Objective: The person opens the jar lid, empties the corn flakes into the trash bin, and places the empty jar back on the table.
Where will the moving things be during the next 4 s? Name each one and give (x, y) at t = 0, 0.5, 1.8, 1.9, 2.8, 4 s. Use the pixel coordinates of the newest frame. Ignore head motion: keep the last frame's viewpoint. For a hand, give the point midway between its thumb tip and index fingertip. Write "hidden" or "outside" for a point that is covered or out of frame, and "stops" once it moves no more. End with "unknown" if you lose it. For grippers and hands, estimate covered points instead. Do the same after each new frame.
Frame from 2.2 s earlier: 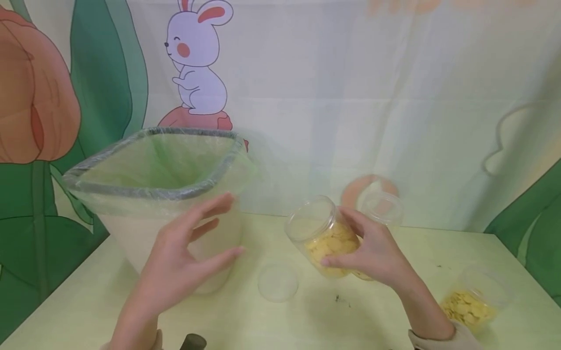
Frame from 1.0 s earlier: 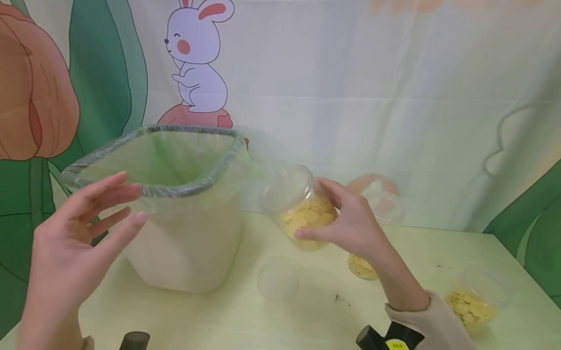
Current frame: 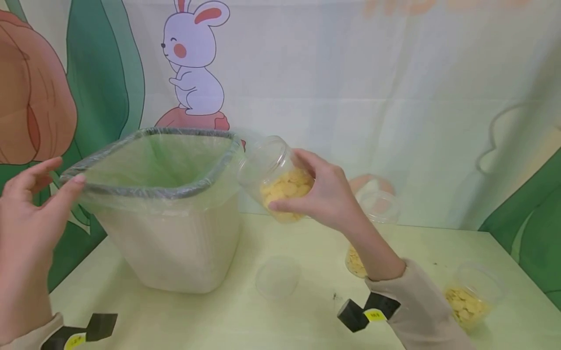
short clear plastic jar: (276, 180) (260, 161) (234, 132) (232, 132) (220, 128) (201, 132)
left hand: (85, 168) (94, 171) stops
right hand: (281, 177) (267, 160) (238, 136) (238, 135) (230, 134) (217, 129)

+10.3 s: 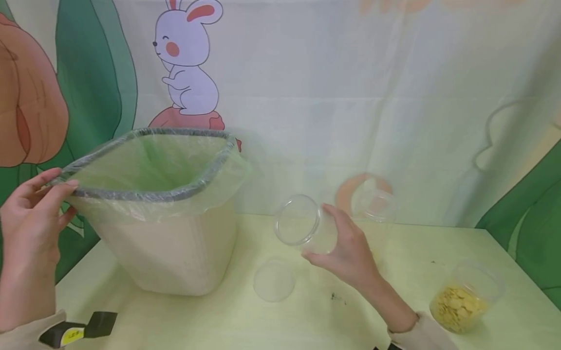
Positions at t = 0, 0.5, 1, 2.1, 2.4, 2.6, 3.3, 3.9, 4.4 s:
short clear plastic jar: (308, 226) (308, 231) (309, 234) (307, 238) (305, 240) (303, 241) (300, 243) stops
right hand: (312, 226) (311, 230) (311, 231) (308, 231) (308, 231) (307, 231) (304, 235) (302, 238) (302, 239)

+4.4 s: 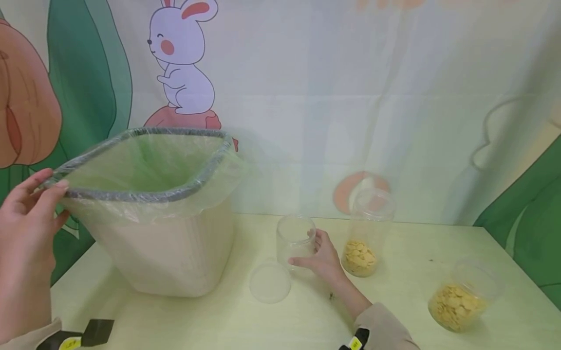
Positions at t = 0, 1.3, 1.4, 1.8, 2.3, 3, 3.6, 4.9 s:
left hand: (76, 175) (81, 202) (84, 206) (121, 216) (171, 227) (239, 235) (285, 231) (326, 211)
right hand: (300, 238) (311, 247) (313, 249) (324, 257) (341, 257) (365, 248) (374, 245) (363, 237)

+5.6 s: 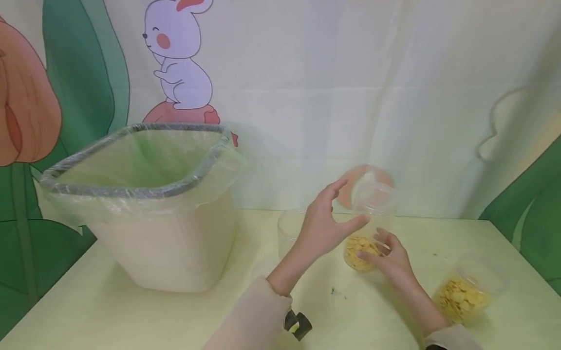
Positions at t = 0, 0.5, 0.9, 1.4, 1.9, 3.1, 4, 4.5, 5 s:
clear screw lid of the tall jar: (376, 196) (375, 196) (373, 195) (369, 194) (359, 191) (336, 202) (334, 209) stops
left hand: (352, 194) (365, 186) (367, 189) (368, 186) (356, 185) (333, 196) (329, 203) (327, 209) (327, 208)
right hand: (362, 233) (361, 232) (360, 233) (361, 232) (363, 230) (366, 232) (372, 234) stops

